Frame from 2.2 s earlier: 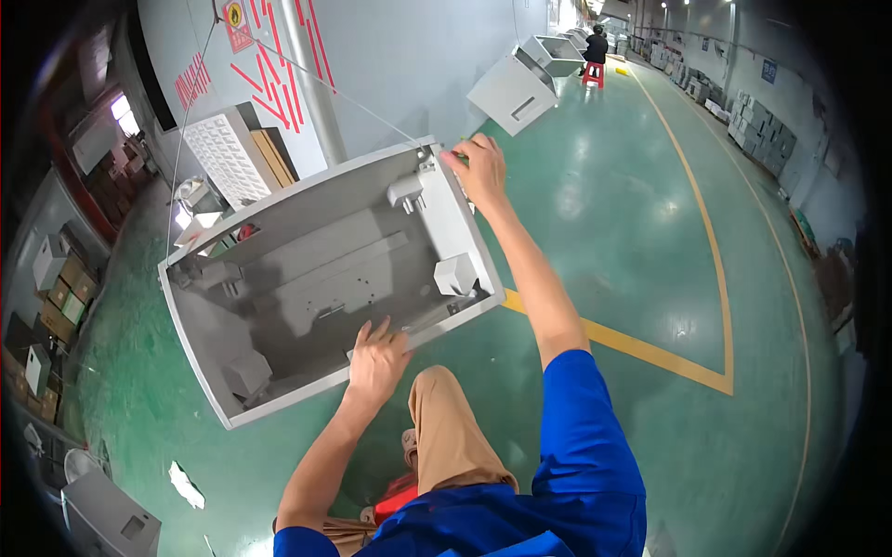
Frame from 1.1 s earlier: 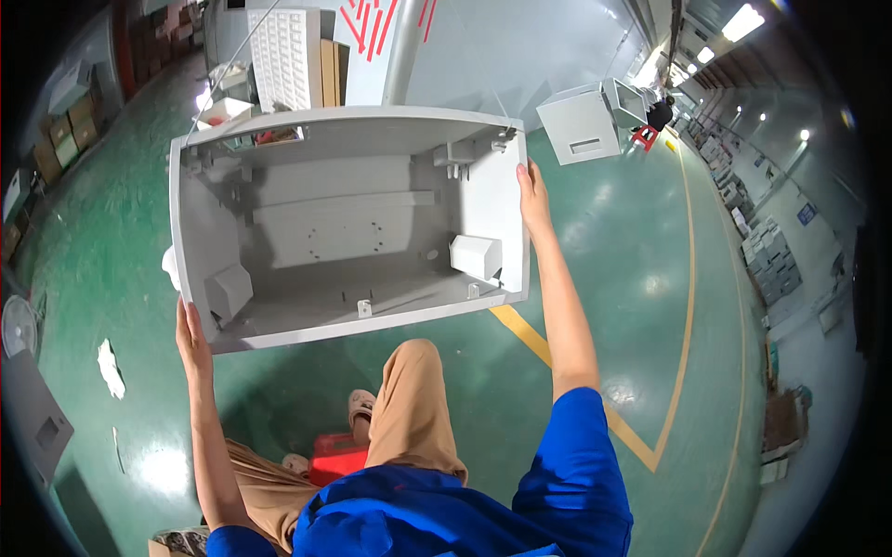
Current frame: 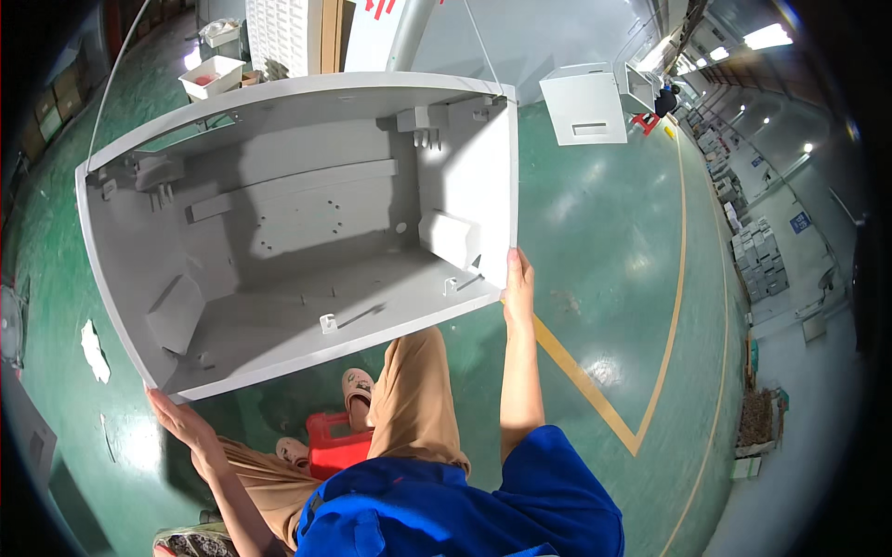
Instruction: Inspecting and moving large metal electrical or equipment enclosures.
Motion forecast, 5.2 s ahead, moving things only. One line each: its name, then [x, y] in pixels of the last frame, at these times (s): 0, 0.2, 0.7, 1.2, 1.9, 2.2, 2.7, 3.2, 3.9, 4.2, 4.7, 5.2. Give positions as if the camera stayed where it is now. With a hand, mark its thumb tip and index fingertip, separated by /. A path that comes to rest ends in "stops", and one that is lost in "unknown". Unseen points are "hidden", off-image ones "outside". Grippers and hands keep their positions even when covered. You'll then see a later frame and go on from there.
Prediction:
gray metal enclosure: [307, 230] [318, 211] [308, 171] [244, 286] [181, 354] [161, 368] [107, 484] [189, 512] [174, 462] stops
left hand: [152, 391]/[145, 374] [166, 405]/[141, 397] [156, 429]/[149, 415] [167, 454]/[154, 435] [167, 458]/[173, 432] [199, 430]/[214, 404] [252, 398]/[290, 408] [239, 417]/[242, 397] [217, 441]/[186, 434] [224, 433]/[203, 435] [226, 431]/[201, 428] [228, 432]/[202, 425]
right hand: [514, 249]/[501, 240] [514, 247]/[507, 243] [513, 242]/[512, 238] [515, 260]/[507, 256] [448, 293]/[441, 286] [396, 310]/[377, 345] [264, 389]/[269, 416] [388, 327]/[363, 362] [390, 351]/[410, 318] [399, 335]/[412, 317] stops

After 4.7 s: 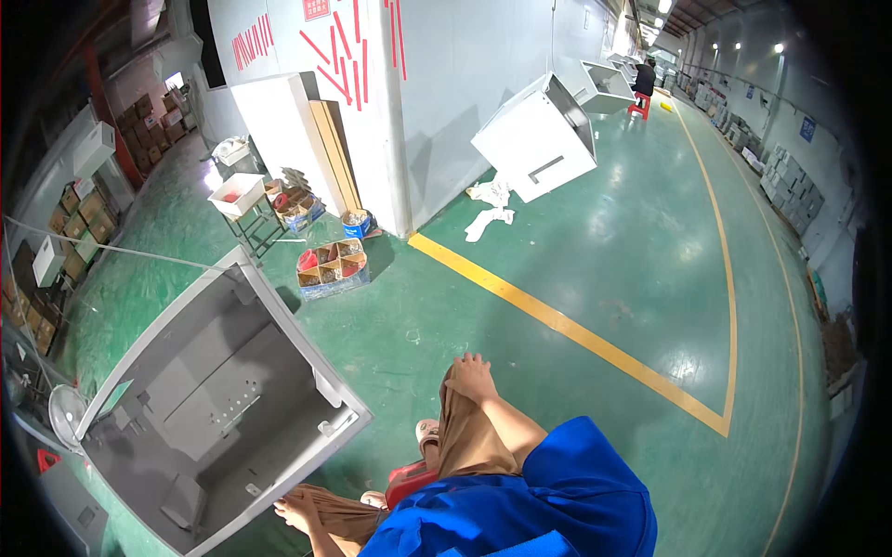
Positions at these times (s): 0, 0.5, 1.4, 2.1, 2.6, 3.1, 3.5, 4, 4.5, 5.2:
left hand: [303, 495]/[279, 494] [305, 496]/[281, 492] [304, 488]/[285, 488] [315, 481]/[306, 488] [315, 487]/[291, 485] [316, 486]/[291, 483] [314, 488]/[290, 484] [313, 492]/[288, 488] [309, 493]/[298, 489] [305, 496]/[298, 493]
right hand: [450, 384]/[459, 364] [448, 385]/[458, 365] [453, 376]/[462, 357] [467, 367]/[474, 347] [472, 362]/[480, 344] [472, 362]/[479, 341] [473, 363]/[480, 341] [475, 365]/[482, 343] [479, 365]/[480, 346] [572, 238]/[580, 241]

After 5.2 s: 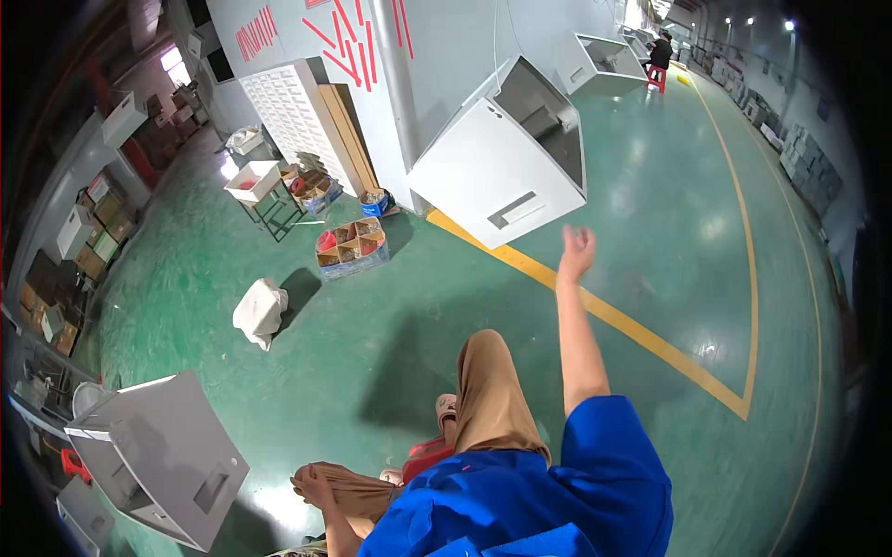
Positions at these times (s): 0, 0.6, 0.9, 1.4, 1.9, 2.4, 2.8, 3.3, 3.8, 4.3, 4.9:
gray metal enclosure: [502, 153] [502, 154] [492, 156] [472, 161] [467, 161] [469, 184] [475, 173] [470, 167] [447, 171] [427, 197] [402, 242]
right hand: [558, 239]/[569, 240] [576, 195]/[577, 201] [574, 207]/[575, 206] [536, 174]/[549, 155] [450, 149]/[438, 112] [394, 168]/[389, 121] [379, 241]/[383, 183] [423, 268]/[429, 216] [534, 234]/[551, 199] [541, 227]/[548, 209] [539, 95]/[536, 93]

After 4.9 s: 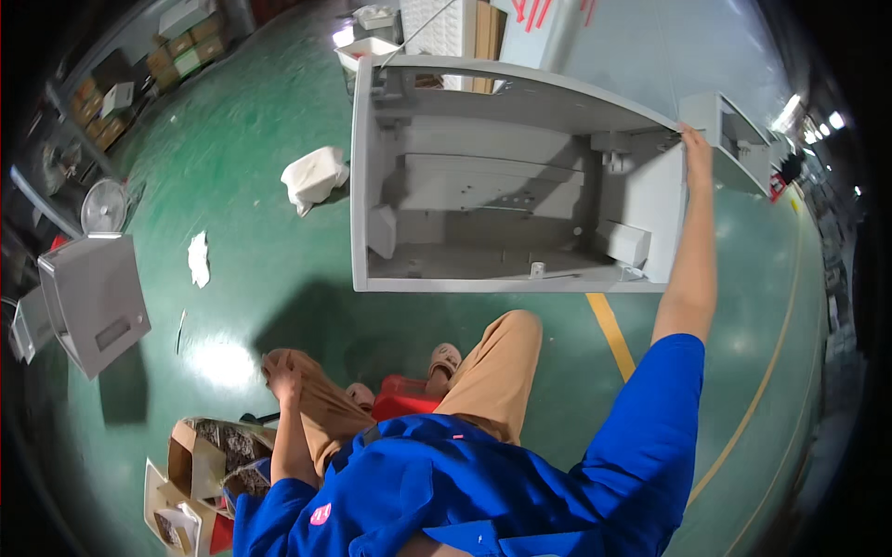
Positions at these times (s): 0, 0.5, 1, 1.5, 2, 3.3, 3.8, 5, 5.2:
gray metal enclosure: [516, 181] [476, 195] [458, 200] [281, 197] stops
left hand: [292, 362]/[285, 354] [286, 368]/[279, 359] [285, 370]/[276, 362] [282, 378]/[260, 366] [284, 375]/[248, 379] [292, 361]/[257, 377] [295, 364]/[260, 379] [303, 358]/[264, 373] [303, 357]/[265, 373]
right hand: [681, 126]/[678, 122] [675, 115]/[671, 113] [684, 113]/[678, 116] [624, 273]/[613, 276] [531, 304]/[540, 303] [540, 365]/[556, 359] [452, 329]/[466, 316] [506, 281]/[518, 268] [522, 281]/[534, 269]

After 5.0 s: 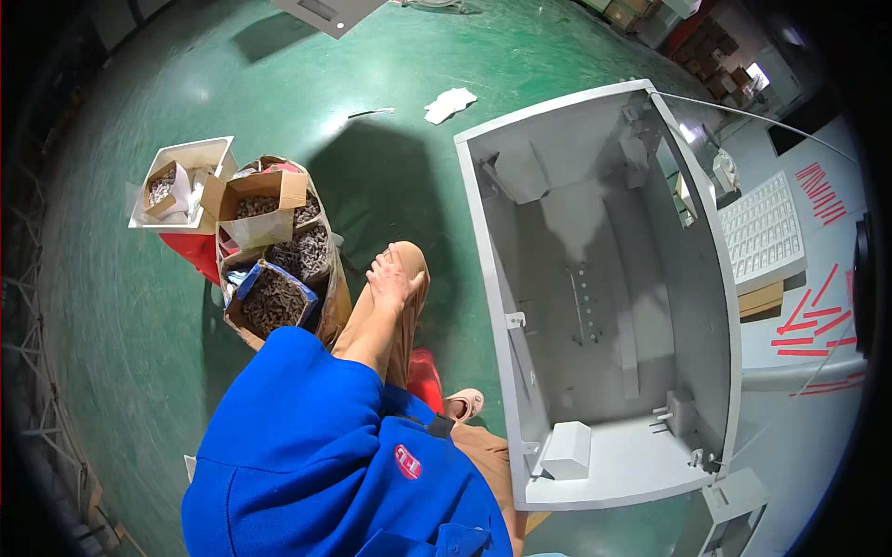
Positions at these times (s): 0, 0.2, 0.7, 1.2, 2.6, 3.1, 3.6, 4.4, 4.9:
gray metal enclosure: [599, 299] [599, 299] [599, 299] [599, 299] [599, 299] [599, 299] [599, 299] [511, 182] [481, 161]
left hand: [419, 275]/[389, 244] [420, 276]/[390, 245] [421, 274]/[390, 244] [420, 275]/[390, 245] [420, 275]/[390, 245] [385, 268]/[380, 261] [388, 264]/[380, 244] [392, 267]/[385, 247] [415, 275]/[384, 247]
right hand: [545, 418]/[557, 421] [548, 429]/[560, 433] [550, 454]/[559, 459] [544, 470]/[551, 476] [538, 463]/[551, 473] [534, 462]/[547, 472] [608, 389]/[616, 385] [674, 209]/[672, 199] [700, 268]/[701, 253]

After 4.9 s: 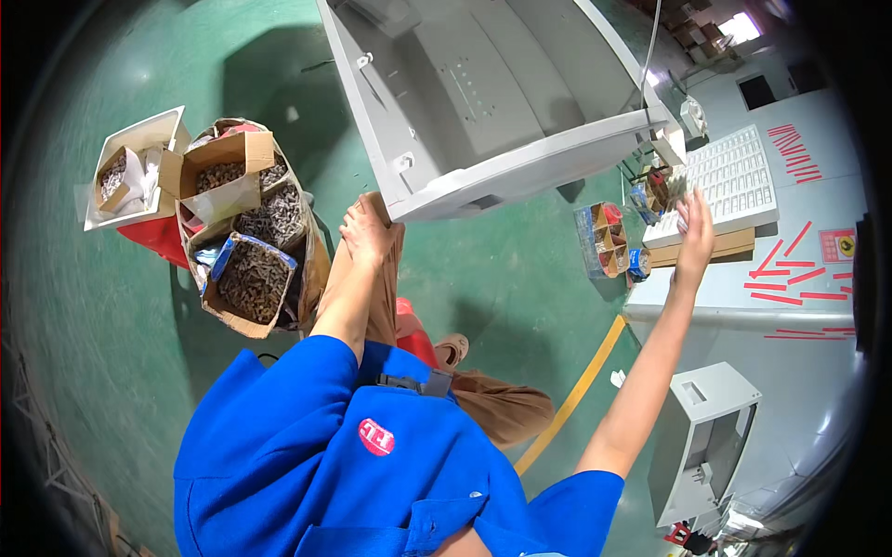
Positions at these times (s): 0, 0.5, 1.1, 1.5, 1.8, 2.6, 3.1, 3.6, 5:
gray metal enclosure: [488, 97] [488, 97] [483, 77] [480, 70] [471, 58] [447, 25] [433, 30] [446, 19] [446, 19]
gray metal enclosure: [704, 443] [704, 443] [704, 443] [704, 443] [704, 443] [704, 443] [704, 443] [704, 443] [687, 398]
left hand: [396, 224]/[361, 199] [399, 220]/[366, 200] [460, 110]/[436, 102] [447, 134]/[430, 128] [423, 134]/[425, 120] [442, 92]/[417, 84] [371, 85]/[381, 74] [378, 143]/[394, 132] [368, 210]/[369, 192]
right hand: [694, 205]/[693, 192] [542, 402]/[549, 402] [542, 397]/[547, 398] [540, 402]/[547, 403] [541, 399]/[547, 400] [534, 400]/[542, 400] [512, 378]/[518, 380] [515, 375]/[519, 378] [628, 338]/[624, 348]

